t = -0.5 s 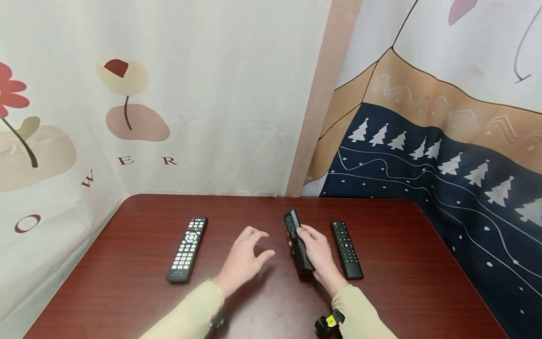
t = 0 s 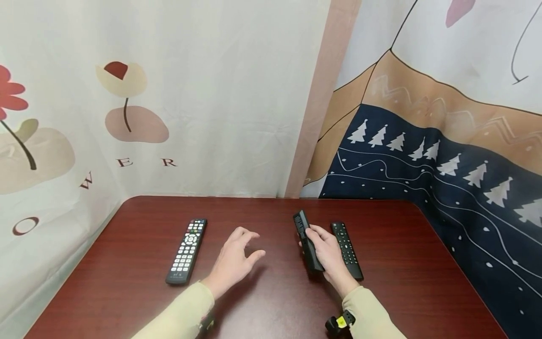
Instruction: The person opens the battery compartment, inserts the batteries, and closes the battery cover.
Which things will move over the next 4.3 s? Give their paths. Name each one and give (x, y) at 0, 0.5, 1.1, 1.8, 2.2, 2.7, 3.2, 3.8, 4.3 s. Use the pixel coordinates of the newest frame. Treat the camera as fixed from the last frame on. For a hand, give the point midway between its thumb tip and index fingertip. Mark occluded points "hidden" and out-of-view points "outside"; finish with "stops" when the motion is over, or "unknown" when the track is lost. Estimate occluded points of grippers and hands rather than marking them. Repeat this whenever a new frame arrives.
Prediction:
black remote control: (309, 243) (323, 241) (344, 240) (360, 241) (363, 244) (365, 248) (369, 251) stops
left hand: (255, 246) (247, 243) (238, 240) (229, 234) (225, 233) (219, 227) (214, 223) (214, 220) (213, 218)
right hand: (299, 228) (311, 227) (333, 225) (348, 228) (353, 230) (356, 235) (358, 240) (358, 242) (356, 237)

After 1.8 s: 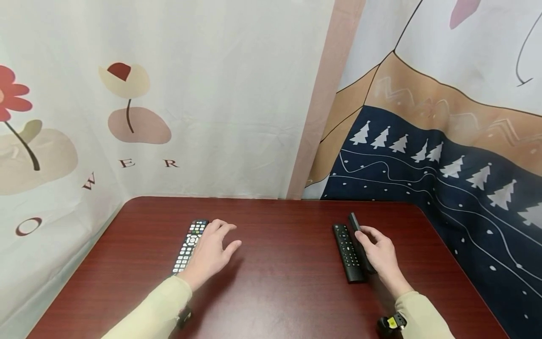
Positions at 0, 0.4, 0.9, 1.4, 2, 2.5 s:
black remote control: (362, 243) (366, 246) (368, 250) (371, 253) stops
left hand: (230, 236) (226, 234) (221, 228) (216, 224) (216, 221) (215, 219)
right hand: (351, 230) (355, 232) (358, 237) (360, 242) (360, 244) (359, 239)

